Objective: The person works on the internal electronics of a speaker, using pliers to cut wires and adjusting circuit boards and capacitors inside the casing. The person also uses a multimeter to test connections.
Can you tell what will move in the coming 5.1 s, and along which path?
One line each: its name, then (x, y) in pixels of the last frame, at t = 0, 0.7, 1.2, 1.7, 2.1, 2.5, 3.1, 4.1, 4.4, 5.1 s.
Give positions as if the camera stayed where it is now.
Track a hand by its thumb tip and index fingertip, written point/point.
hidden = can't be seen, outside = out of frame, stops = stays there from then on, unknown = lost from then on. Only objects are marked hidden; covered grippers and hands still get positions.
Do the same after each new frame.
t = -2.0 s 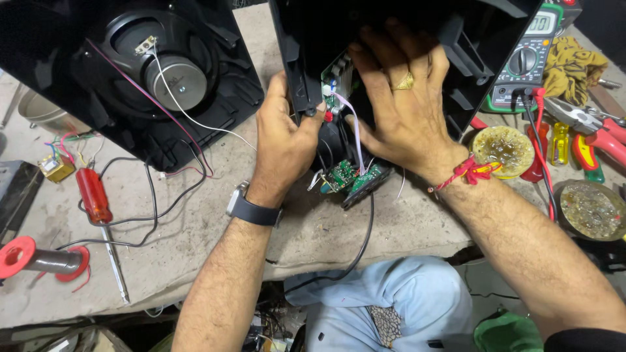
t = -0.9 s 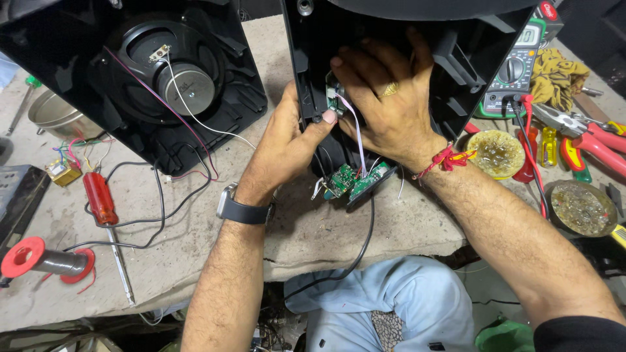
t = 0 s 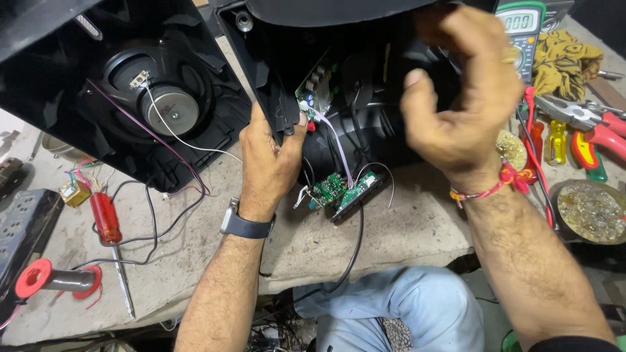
green amplifier circuit board with heatsink: (316, 88) (318, 89) (318, 97) (312, 94) (315, 88) (312, 98) (312, 106) (402, 118) (519, 135) (430, 127)
black plastic speaker casing half without driver: (357, 73) (373, 71) (368, 83) (361, 87) (361, 71) (369, 85) (371, 91) (375, 67) (371, 91) (365, 88)
small power supply board with yellow transformer: (328, 188) (328, 188) (328, 188) (328, 188) (328, 188) (328, 188) (328, 188) (332, 192) (363, 187) hidden
black audio module panel with green circuit board: (359, 195) (359, 195) (359, 195) (359, 195) (359, 195) (359, 195) (359, 195) (361, 204) (365, 211) (482, 216)
left hand: (301, 115)/(291, 109) (304, 119)/(290, 111) (304, 121)/(292, 109) (302, 120)/(292, 113) (304, 119)/(290, 111) (304, 118)/(290, 105) (331, 139)/(295, 85) (315, 126)/(300, 77) stops
right hand: (414, 72)/(436, 21) (398, 77)/(406, 72) (360, 98)/(366, 90) (355, 92)/(350, 85) (357, 74)/(350, 61) (306, 57)/(318, 64) (306, 75)/(322, 63) (399, 156)/(403, 112) (506, 176)/(507, 143) (397, 142)/(436, 122)

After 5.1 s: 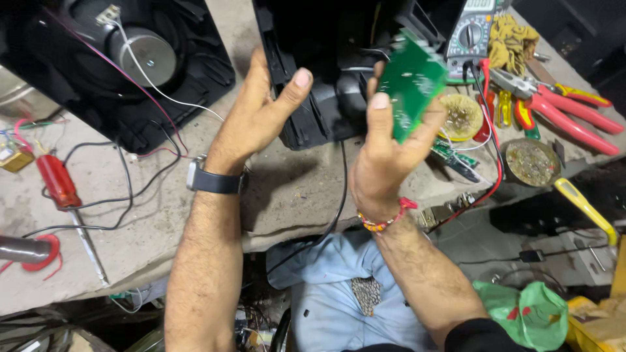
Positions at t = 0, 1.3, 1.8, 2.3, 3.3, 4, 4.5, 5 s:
green amplifier circuit board with heatsink: (411, 86) (319, 49) (314, 41) (302, 40) (308, 32) (306, 39) (301, 44) (306, 42)
black plastic speaker casing half without driver: (352, 49) (362, 35) (359, 32) (356, 33) (364, 30) (358, 25) stops
black audio module panel with green circuit board: (454, 160) (351, 137) stops
left hand: (307, 80)/(287, 34) (293, 106)/(283, 45) (292, 88)/(278, 39) (294, 79)/(282, 49) (297, 72)/(283, 56) (296, 73)/(283, 61) (296, 71)/(284, 64) (296, 73)/(279, 65)
right hand: (382, 100)/(416, 83) (305, 87)/(330, 46) (299, 74)/(328, 60) (307, 70)/(320, 62) (299, 44)/outside (319, 40)/(321, 16) (312, 45)/(318, 20) (350, 21)/(329, 1)

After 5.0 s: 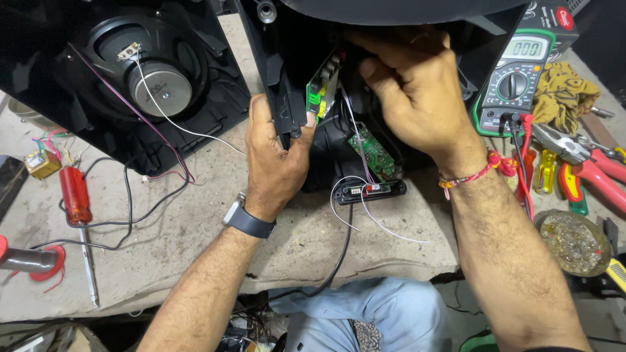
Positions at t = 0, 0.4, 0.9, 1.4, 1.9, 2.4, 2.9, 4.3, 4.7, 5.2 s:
green amplifier circuit board with heatsink: (324, 84) (328, 82) (332, 83) (325, 94) (323, 96) (321, 94) (319, 95) (300, 81) (308, 83) (313, 85)
black plastic speaker casing half without driver: (377, 70) (392, 66) (398, 65) (400, 66) (400, 65) (394, 63) (393, 65) (357, 87) (374, 84) (389, 63)
left hand: (310, 115)/(294, 106) (318, 113)/(294, 99) (319, 113)/(294, 98) (318, 116)/(292, 98) (315, 117)/(292, 97) (317, 117)/(294, 101) (316, 117)/(293, 102) (299, 145)/(288, 89) (305, 153)/(286, 75) (312, 137)/(289, 72)
right hand: (371, 70)/(349, 49) (397, 45)/(387, 32) (391, 60)/(381, 42) (328, 133)/(321, 62) (315, 137)/(321, 56) (312, 136)/(324, 70) (314, 131)/(319, 67) (323, 100)/(302, 46) (335, 102)/(318, 54) (329, 121)/(315, 50)

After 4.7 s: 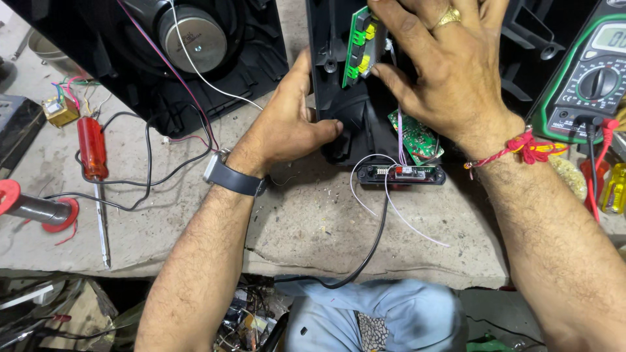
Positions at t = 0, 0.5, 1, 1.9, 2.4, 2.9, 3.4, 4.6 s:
green amplifier circuit board with heatsink: (363, 47) (368, 50) (377, 61) (380, 64) stops
black plastic speaker casing half without driver: (435, 59) (461, 33) (478, 27) (479, 37) (477, 39) stops
left hand: (342, 130)/(334, 37) (353, 112)/(338, 33) (377, 111)/(343, 47) (363, 88)/(343, 61) stops
right hand: (388, 74)/(385, 10) (376, 96)/(383, 5) (381, 93)/(394, 20) (380, 96)/(396, 27) (377, 99)/(392, 28) (379, 98)/(393, 28) (375, 98)/(392, 28) (373, 97)/(395, 25)

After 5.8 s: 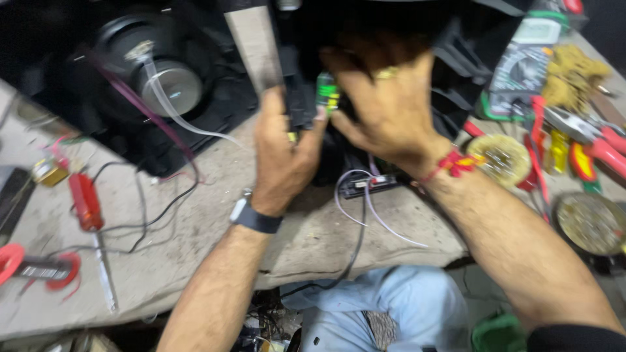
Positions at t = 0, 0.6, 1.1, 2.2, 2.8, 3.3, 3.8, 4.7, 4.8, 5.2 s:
green amplifier circuit board with heatsink: (327, 93) (351, 118) (327, 257) (291, 231) stops
black plastic speaker casing half without driver: (386, 68) (381, 85) (402, 63) (371, 104) (412, 67) (399, 64) (376, 55) (398, 61) (398, 63) (388, 62)
red-handled combination pliers: (593, 132) (593, 132) (593, 132) (593, 132) (612, 140) (496, 131) (372, 122) (376, 103) (378, 104) (367, 117)
left hand: (321, 112)/(296, 90) (328, 124)/(286, 76) (326, 115)/(302, 72) (326, 126)/(303, 114) (313, 130)/(290, 69) (301, 112)/(295, 76) (297, 107)/(285, 59) (302, 111)/(291, 56) (303, 111)/(292, 57) (298, 114)/(288, 72)
right hand: (334, 114)/(332, 58) (353, 132)/(356, 72) (355, 278)/(289, 219) (348, 270)/(337, 208) (585, 189)/(603, 166) (553, 222)/(535, 196) (397, 159)/(396, 164) (411, 139)/(421, 146) (418, 146)/(433, 155) (391, 158)/(403, 145)

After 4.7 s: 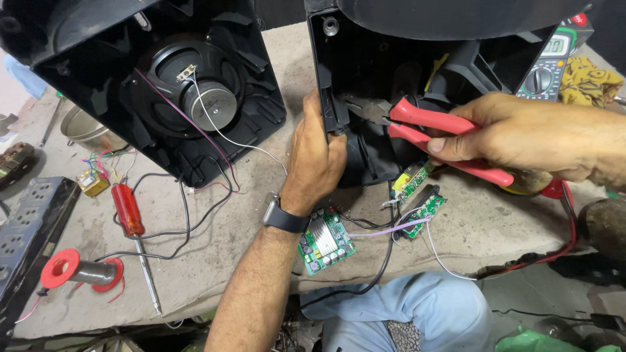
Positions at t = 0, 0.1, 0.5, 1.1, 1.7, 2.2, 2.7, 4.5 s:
black plastic speaker casing half without driver: (421, 83) (421, 85) (411, 85) (413, 88) (411, 90) (411, 90) (410, 86) (411, 149)
red-handled combination pliers: (399, 120) (399, 120) (389, 131) (399, 125) (402, 125) (405, 127) (412, 120) hidden
left hand: (332, 130)/(322, 81) (333, 129)/(324, 82) (328, 132)/(319, 95) (332, 127)/(325, 100) (331, 129)/(324, 97) (331, 128)/(326, 103) (331, 126)/(323, 95) (354, 137)/(339, 119)
right hand: (435, 153)/(443, 159) (442, 159)/(455, 167) (414, 171)/(425, 158) (413, 175)/(440, 184) (440, 172)/(457, 177) (438, 167)/(470, 173) (466, 132)/(466, 105) (362, 276)/(349, 228)

